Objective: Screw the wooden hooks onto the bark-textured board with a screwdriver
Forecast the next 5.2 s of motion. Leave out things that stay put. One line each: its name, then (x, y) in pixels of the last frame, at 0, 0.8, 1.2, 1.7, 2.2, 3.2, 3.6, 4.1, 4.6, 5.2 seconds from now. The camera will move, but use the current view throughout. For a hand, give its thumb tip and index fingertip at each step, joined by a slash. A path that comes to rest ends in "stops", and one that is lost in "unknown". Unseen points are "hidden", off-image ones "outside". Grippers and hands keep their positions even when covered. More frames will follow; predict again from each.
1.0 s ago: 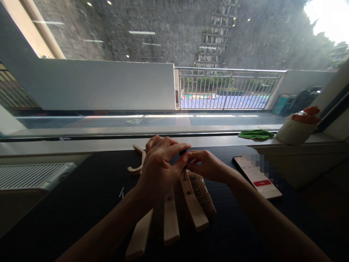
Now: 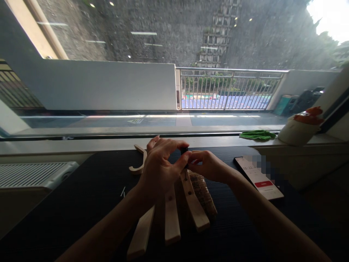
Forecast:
left hand: (188, 156)/(190, 147) (184, 154)/(182, 139) (185, 161)/(186, 152) (188, 176)/(193, 177) (188, 175)/(188, 185) (187, 176)/(189, 180) stops
right hand: (188, 167)/(184, 166) (197, 144)/(185, 139) (191, 151)/(179, 149) (193, 151)/(179, 151) (188, 153)/(176, 152) (187, 153)/(181, 151) (188, 152)/(177, 151) (189, 151)/(180, 150) (187, 152)/(178, 151) (186, 154)/(180, 150)

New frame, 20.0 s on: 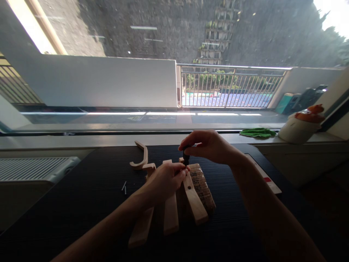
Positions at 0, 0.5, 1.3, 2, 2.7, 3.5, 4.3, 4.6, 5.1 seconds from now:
right hand: (187, 153)/(182, 148) (193, 150)/(181, 148) (189, 153)/(183, 148) (191, 154)/(181, 148) (193, 150)/(181, 146) (194, 149)/(183, 143) (190, 153)/(185, 145) (193, 148)/(181, 144) (193, 149)/(185, 146)

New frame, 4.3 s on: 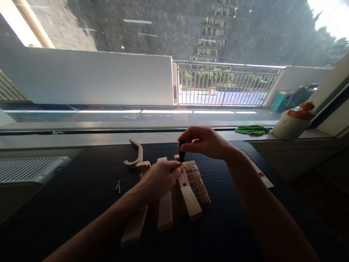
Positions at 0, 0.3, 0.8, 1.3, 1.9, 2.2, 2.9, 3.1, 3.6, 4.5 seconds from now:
left hand: (184, 168)/(186, 171) (184, 167)/(185, 171) (184, 168)/(186, 172) (183, 168)/(186, 171) (183, 168)/(183, 176) (183, 168)/(182, 176) (184, 168)/(184, 173) (184, 168)/(183, 175) (184, 167)/(179, 181) (183, 167)/(179, 180)

